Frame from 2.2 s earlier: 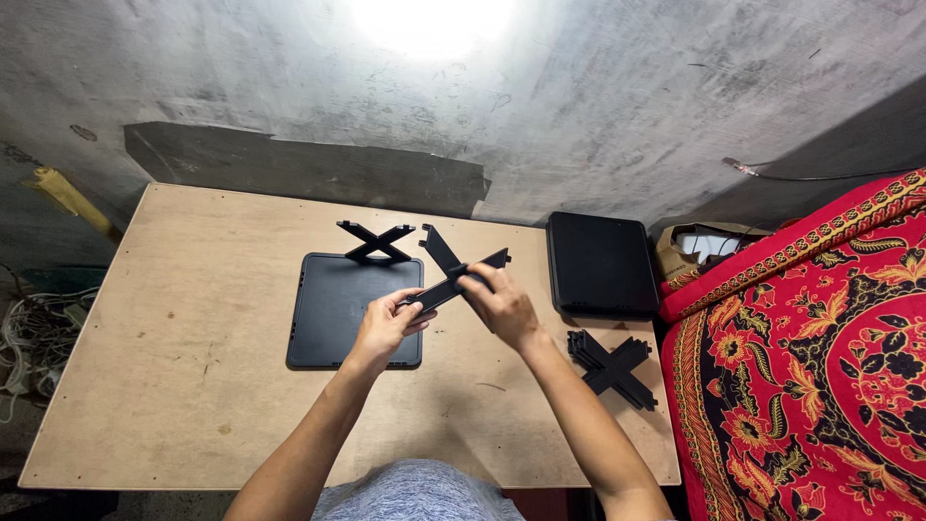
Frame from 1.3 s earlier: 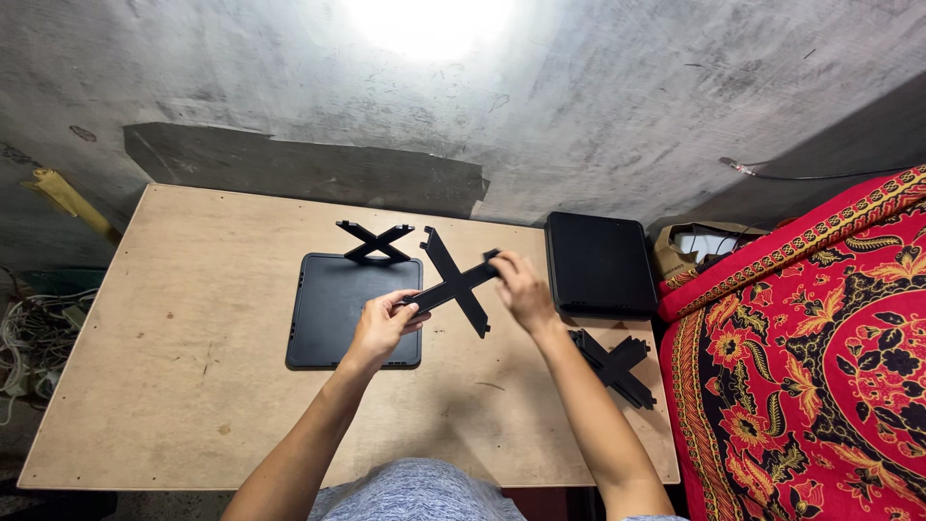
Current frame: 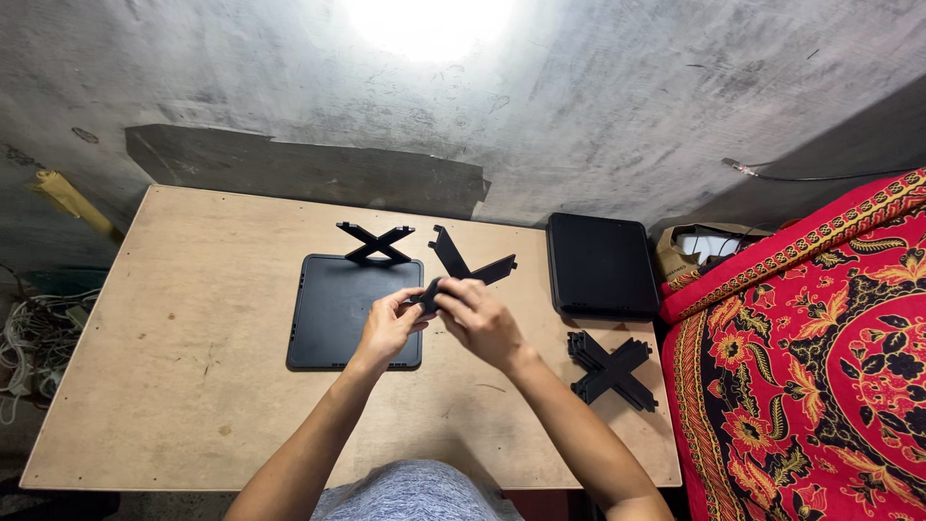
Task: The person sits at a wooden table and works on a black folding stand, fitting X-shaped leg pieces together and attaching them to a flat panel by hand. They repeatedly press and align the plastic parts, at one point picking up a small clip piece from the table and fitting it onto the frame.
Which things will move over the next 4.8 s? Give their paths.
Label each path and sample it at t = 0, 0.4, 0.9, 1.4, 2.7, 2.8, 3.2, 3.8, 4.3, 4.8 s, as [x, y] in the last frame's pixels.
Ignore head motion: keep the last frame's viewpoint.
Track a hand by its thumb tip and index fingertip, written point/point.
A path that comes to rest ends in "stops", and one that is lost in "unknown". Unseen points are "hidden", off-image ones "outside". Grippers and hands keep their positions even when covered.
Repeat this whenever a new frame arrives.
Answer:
small black pad: [433, 292] [512, 259] [448, 286] [503, 239] [507, 256] [517, 249] [427, 288] [501, 243] [495, 253] [433, 281]
right hand: [443, 315]/[440, 299] [514, 264]/[513, 254] [460, 304]/[446, 294] [507, 266]/[503, 241] [509, 270]/[505, 255] [519, 261]/[516, 246] [443, 315]/[428, 294] [502, 264]/[501, 241] [499, 271]/[494, 254] [447, 310]/[433, 290]

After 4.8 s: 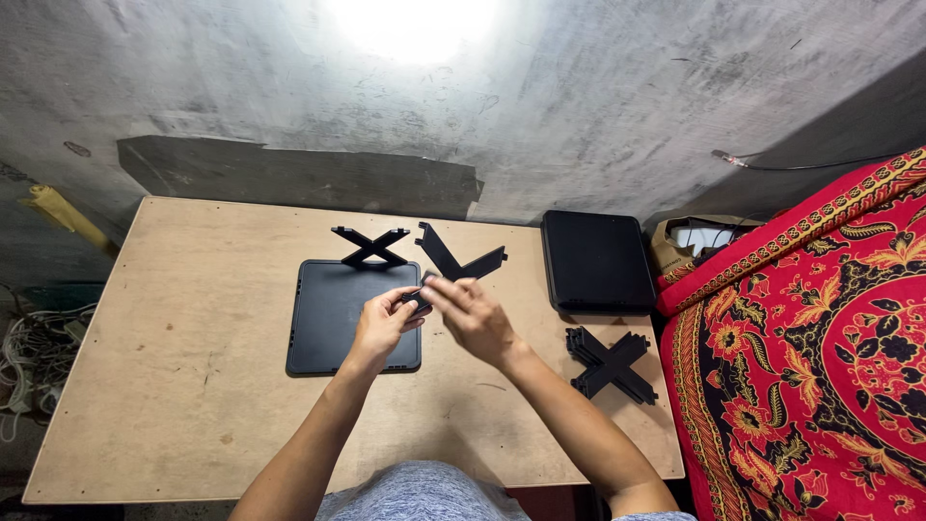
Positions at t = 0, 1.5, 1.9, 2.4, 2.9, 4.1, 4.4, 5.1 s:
small black pad: [430, 281] [449, 257] [489, 252] [428, 274] [515, 246] [487, 286] [506, 272] [511, 243]
left hand: [414, 301]/[422, 291] [409, 298]/[416, 287] [401, 301]/[409, 289] [410, 300]/[417, 290] [409, 301]/[418, 292] [425, 313]/[432, 302] [420, 316]/[432, 307] [422, 317]/[437, 311]
right hand: [445, 310]/[430, 290] [457, 284]/[448, 263] [492, 273]/[487, 254] [441, 299]/[428, 281] [519, 258]/[513, 241] [469, 290]/[470, 275] [498, 272]/[505, 258] [514, 257]/[507, 238]

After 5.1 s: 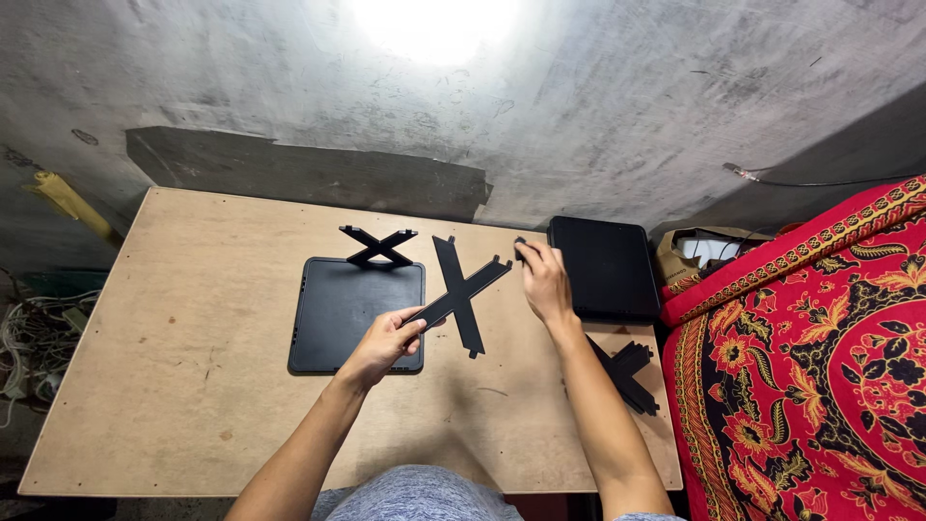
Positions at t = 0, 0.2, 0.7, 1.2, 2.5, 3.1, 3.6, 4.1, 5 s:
small black pad: [519, 247] [491, 248] [528, 258] [449, 295] [503, 244] [512, 250] [447, 295] [516, 237] [459, 268]
left hand: [428, 319]/[443, 313] [424, 318]/[438, 310] [424, 320]/[438, 311] [428, 314]/[439, 304] [423, 312]/[434, 301] [418, 309]/[429, 296] [429, 309]/[437, 293] stops
right hand: [522, 262]/[516, 242] [503, 273]/[492, 253] [537, 271]/[520, 255] [449, 311]/[447, 304] [500, 262]/[502, 244] [513, 258]/[515, 247] [456, 307]/[443, 292] [517, 253]/[517, 231] [468, 288]/[462, 270]

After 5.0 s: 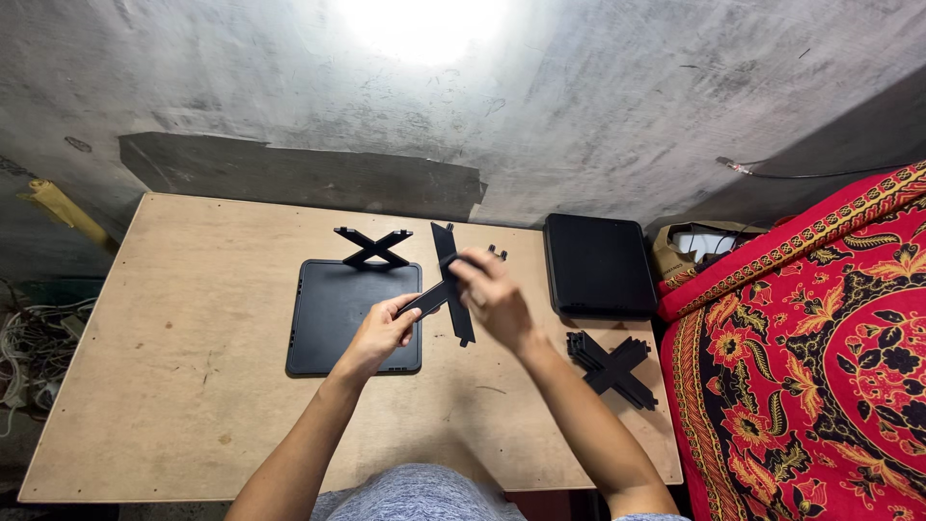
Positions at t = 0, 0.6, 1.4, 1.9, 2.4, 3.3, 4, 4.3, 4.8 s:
small black pad: [456, 266] [515, 237] [502, 243] [497, 253] [439, 300] [473, 267] [458, 276] [512, 243] [477, 260]
right hand: [465, 286]/[458, 268] [519, 251]/[516, 232] [506, 263]/[500, 242] [501, 268]/[494, 255] [452, 317]/[434, 307] [477, 280]/[476, 272] [464, 291]/[451, 273] [515, 252]/[515, 235] [484, 277]/[476, 259]

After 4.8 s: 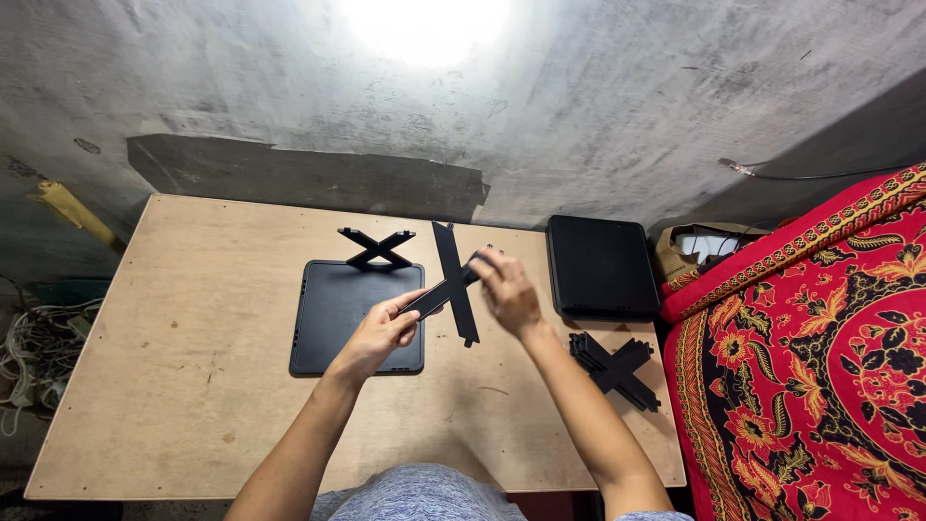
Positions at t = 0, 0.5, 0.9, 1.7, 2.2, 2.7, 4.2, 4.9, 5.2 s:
small black pad: [476, 262] [467, 262] [499, 250] [504, 251] [441, 294] [492, 247] [483, 252] [510, 237] [438, 289]
right hand: [484, 280]/[475, 261] [466, 283]/[467, 264] [496, 263]/[497, 254] [509, 265]/[503, 246] [442, 308]/[441, 298] [485, 267]/[490, 252] [480, 271]/[485, 255] [505, 254]/[509, 237] [448, 310]/[435, 295]

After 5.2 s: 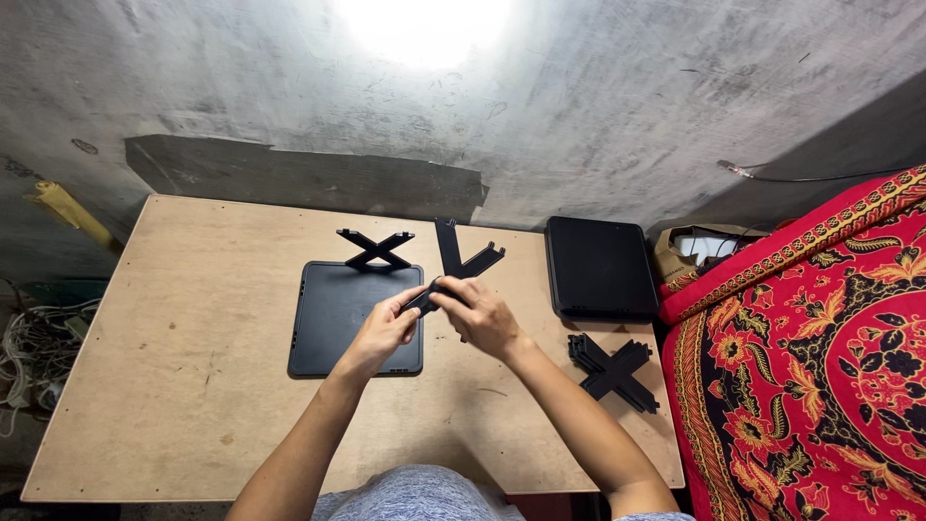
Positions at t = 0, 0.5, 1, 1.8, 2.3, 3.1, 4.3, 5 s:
small black pad: [438, 288] [491, 250] [506, 251] [518, 256] [438, 292] [496, 259] [470, 245] [466, 264]
left hand: [420, 310]/[429, 288] [420, 312]/[433, 293] [415, 313]/[426, 292] [422, 313]/[435, 292] [423, 313]/[433, 291] [435, 315]/[446, 280] [443, 318]/[442, 292] [428, 303]/[422, 277]
right hand: [448, 309]/[435, 294] [488, 267]/[490, 260] [503, 261]/[506, 255] [518, 261]/[518, 250] [450, 311]/[437, 294] [467, 259]/[483, 243] [467, 255]/[471, 232] [464, 278]/[459, 259]

